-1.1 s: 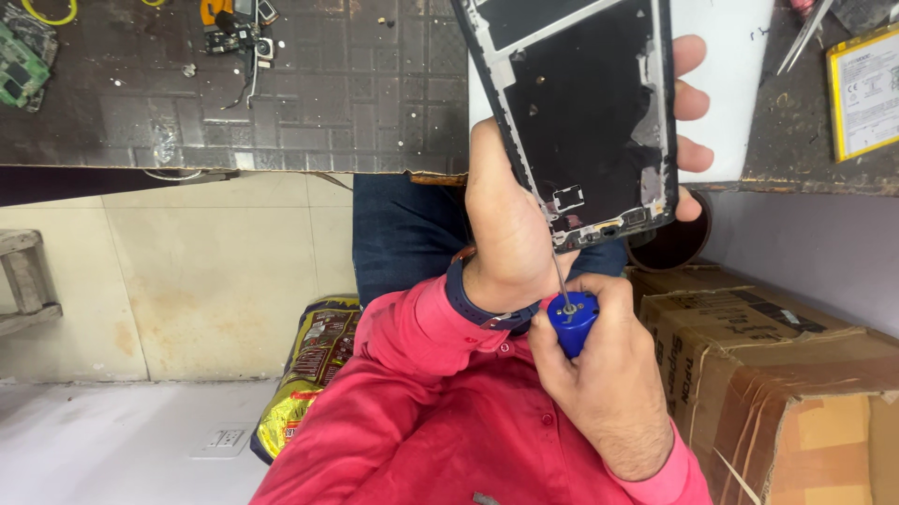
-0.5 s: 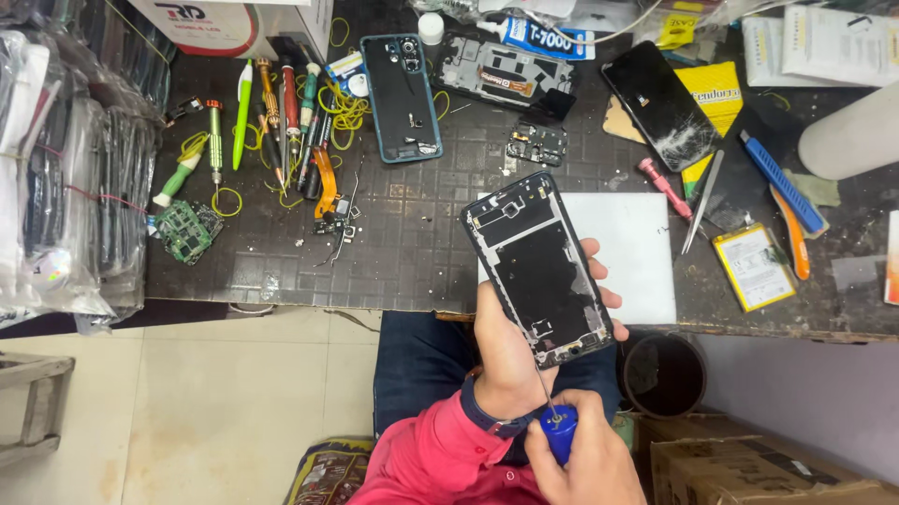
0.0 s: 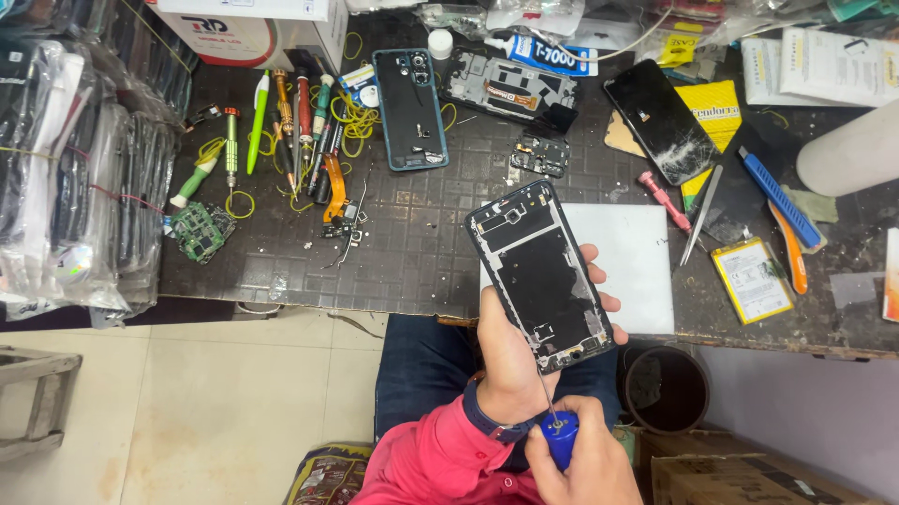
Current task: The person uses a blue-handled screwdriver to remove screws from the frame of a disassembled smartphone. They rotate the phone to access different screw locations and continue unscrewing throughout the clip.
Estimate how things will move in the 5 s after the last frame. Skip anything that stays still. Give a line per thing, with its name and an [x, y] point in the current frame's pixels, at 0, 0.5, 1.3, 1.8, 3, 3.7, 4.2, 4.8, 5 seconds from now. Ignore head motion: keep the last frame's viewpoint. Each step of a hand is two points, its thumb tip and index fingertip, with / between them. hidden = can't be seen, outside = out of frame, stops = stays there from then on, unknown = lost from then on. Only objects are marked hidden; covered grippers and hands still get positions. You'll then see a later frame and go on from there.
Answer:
black smartphone frame: [539, 276] [536, 279] [527, 239] [534, 247] [590, 276] [596, 270] [601, 271] stops
blue-handled screwdriver: [559, 431] [560, 426] [622, 368] [667, 376] [675, 357] [673, 363] [667, 370] stops
left hand: [504, 266]/[585, 247] [503, 268]/[582, 249] [471, 231]/[556, 206] [486, 244]/[559, 216] [556, 238]/[617, 264] [556, 238]/[618, 266] [561, 240]/[621, 271] stops
right hand: [534, 432]/[562, 397] [535, 428]/[562, 394] [596, 375]/[619, 353] [645, 386]/[658, 362] [654, 364]/[670, 345] [649, 368]/[668, 352] [644, 375]/[666, 357] [642, 379]/[666, 360] [637, 379]/[667, 360]

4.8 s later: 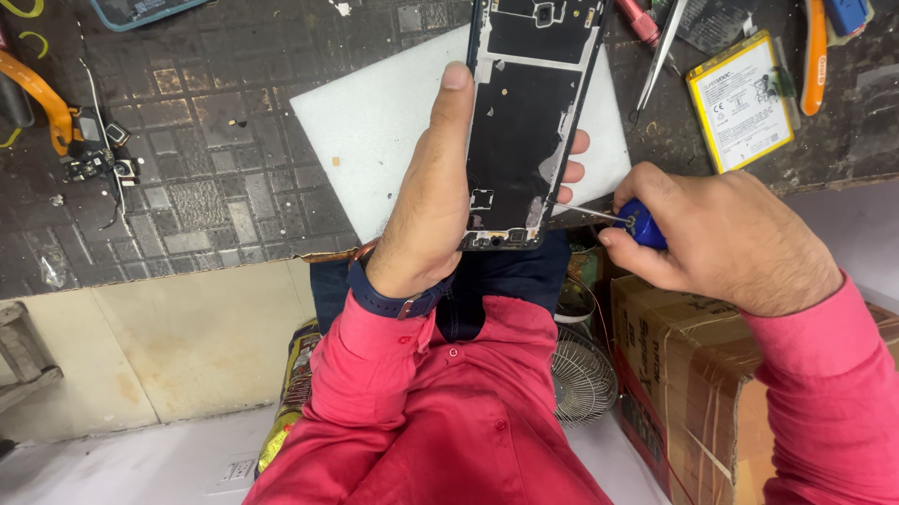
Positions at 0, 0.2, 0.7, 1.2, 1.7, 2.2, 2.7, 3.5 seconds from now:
black smartphone frame: [528, 109] [529, 110] [526, 111] [520, 107] [518, 107] [518, 105] [516, 106] [510, 106]
blue-handled screwdriver: [636, 223] [637, 224] [634, 228] [628, 235] [627, 238] [627, 237] [627, 239] [622, 243]
left hand: [448, 72]/[560, 100] [448, 71]/[559, 100] [443, 71]/[561, 102] [435, 70]/[551, 98] [432, 71]/[549, 93] [431, 74]/[551, 94] [430, 70]/[551, 91] [421, 75]/[542, 88]
right hand: [604, 241]/[637, 206] [599, 241]/[638, 205] [596, 247]/[635, 207] [592, 252]/[630, 213] [592, 255]/[627, 214] stops

